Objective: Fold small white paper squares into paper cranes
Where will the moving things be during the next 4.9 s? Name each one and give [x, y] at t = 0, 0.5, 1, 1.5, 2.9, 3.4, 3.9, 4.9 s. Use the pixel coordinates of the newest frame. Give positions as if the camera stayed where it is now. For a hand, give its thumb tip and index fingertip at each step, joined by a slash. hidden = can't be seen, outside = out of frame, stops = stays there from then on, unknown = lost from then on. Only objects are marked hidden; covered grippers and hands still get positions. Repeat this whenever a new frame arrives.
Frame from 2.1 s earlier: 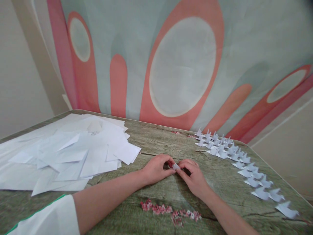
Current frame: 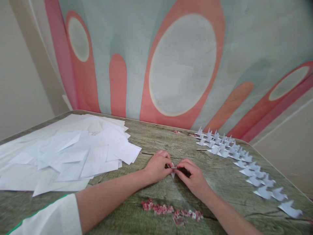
white paper crane: [174, 170] [174, 172] [174, 171] [174, 172] [174, 169] [174, 168] [174, 170] [177, 165]
right hand: [177, 170]/[176, 170] [177, 170]/[176, 172] [179, 170]/[177, 172] [179, 168]/[179, 172] [179, 168]/[178, 173] [178, 168]/[178, 171] [179, 170]/[179, 173] [181, 164]/[181, 168]

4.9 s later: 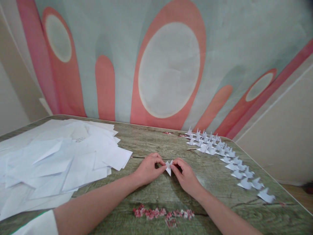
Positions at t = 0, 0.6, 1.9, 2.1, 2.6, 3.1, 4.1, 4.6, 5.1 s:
white paper crane: [169, 167] [167, 168] [169, 167] [170, 167] [172, 168] [196, 179] [257, 194] [256, 198] [256, 198]
left hand: [167, 167]/[166, 169] [166, 170]/[165, 171] [160, 165]/[164, 164] [160, 166]/[164, 164] [160, 165]/[164, 164] [161, 164]/[165, 164] [161, 165]/[165, 165] [161, 166]/[165, 165] [161, 168]/[165, 166]
right hand: [172, 165]/[172, 169] [171, 169]/[170, 170] [173, 168]/[175, 171] [174, 167]/[175, 170] [176, 168]/[177, 171] [199, 179]/[200, 182] [255, 196]/[265, 207] [254, 191]/[264, 192] [186, 194]/[184, 193]

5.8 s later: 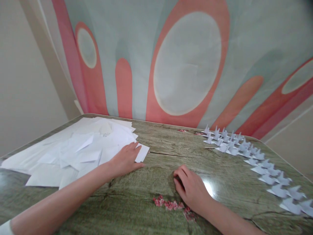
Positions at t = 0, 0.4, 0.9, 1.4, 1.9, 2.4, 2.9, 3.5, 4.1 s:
small white paper square: [138, 153] [137, 153] [136, 152] [172, 166] [176, 170] stops
left hand: [142, 165]/[142, 148] [140, 164]/[139, 151] [138, 155]/[138, 153] [175, 182]/[176, 182] [172, 177]/[173, 179] [171, 170]/[175, 162] [173, 174]/[177, 170] [172, 174]/[175, 168] [171, 173]/[174, 167]
right hand: [178, 180]/[175, 180] [178, 181]/[175, 180] [178, 180]/[175, 179] [180, 180]/[178, 174] [182, 179]/[182, 183] [183, 168]/[186, 176] [182, 169]/[183, 173] [182, 173]/[181, 171] [184, 171]/[181, 171]

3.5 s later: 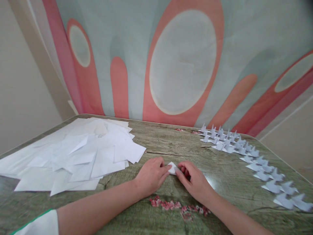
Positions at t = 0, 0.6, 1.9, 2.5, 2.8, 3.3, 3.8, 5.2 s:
left hand: [169, 174]/[172, 168] [168, 173]/[171, 166] [168, 175]/[170, 170] [168, 175]/[170, 170] [168, 176]/[169, 171] [171, 178]/[170, 171] [172, 181]/[171, 171] [170, 188]/[171, 171]
right hand: [179, 172]/[178, 170] [181, 171]/[178, 170] [179, 170]/[177, 173] [179, 169]/[177, 173] [179, 169]/[177, 173] [176, 180]/[171, 172] [177, 182]/[171, 172] [190, 181]/[185, 179]

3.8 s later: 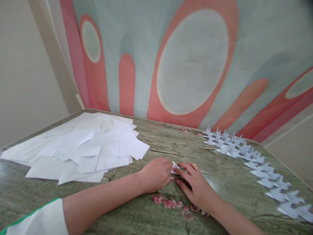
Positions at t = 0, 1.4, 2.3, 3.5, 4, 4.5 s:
left hand: [175, 180]/[175, 170] [173, 187]/[174, 170] [175, 194]/[175, 172] [168, 193]/[163, 175] [164, 187]/[162, 175] [169, 173]/[168, 169]
right hand: [180, 181]/[174, 171] [193, 182]/[188, 179] [181, 179]/[175, 173] [187, 183]/[181, 175] [193, 180]/[188, 180] [180, 174]/[178, 163]

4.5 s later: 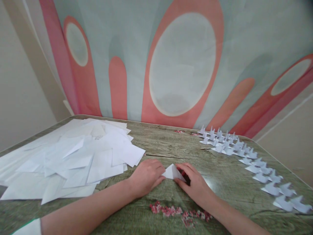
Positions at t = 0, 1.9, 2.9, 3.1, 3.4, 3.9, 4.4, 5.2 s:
small white paper square: [172, 173] [171, 170] stops
right hand: [178, 178]/[175, 167] [183, 175]/[175, 174] [176, 168]/[176, 173] [175, 167]/[173, 171] [174, 167]/[173, 169] [176, 169]/[173, 167] [175, 169]/[172, 172] [176, 170]/[173, 173]

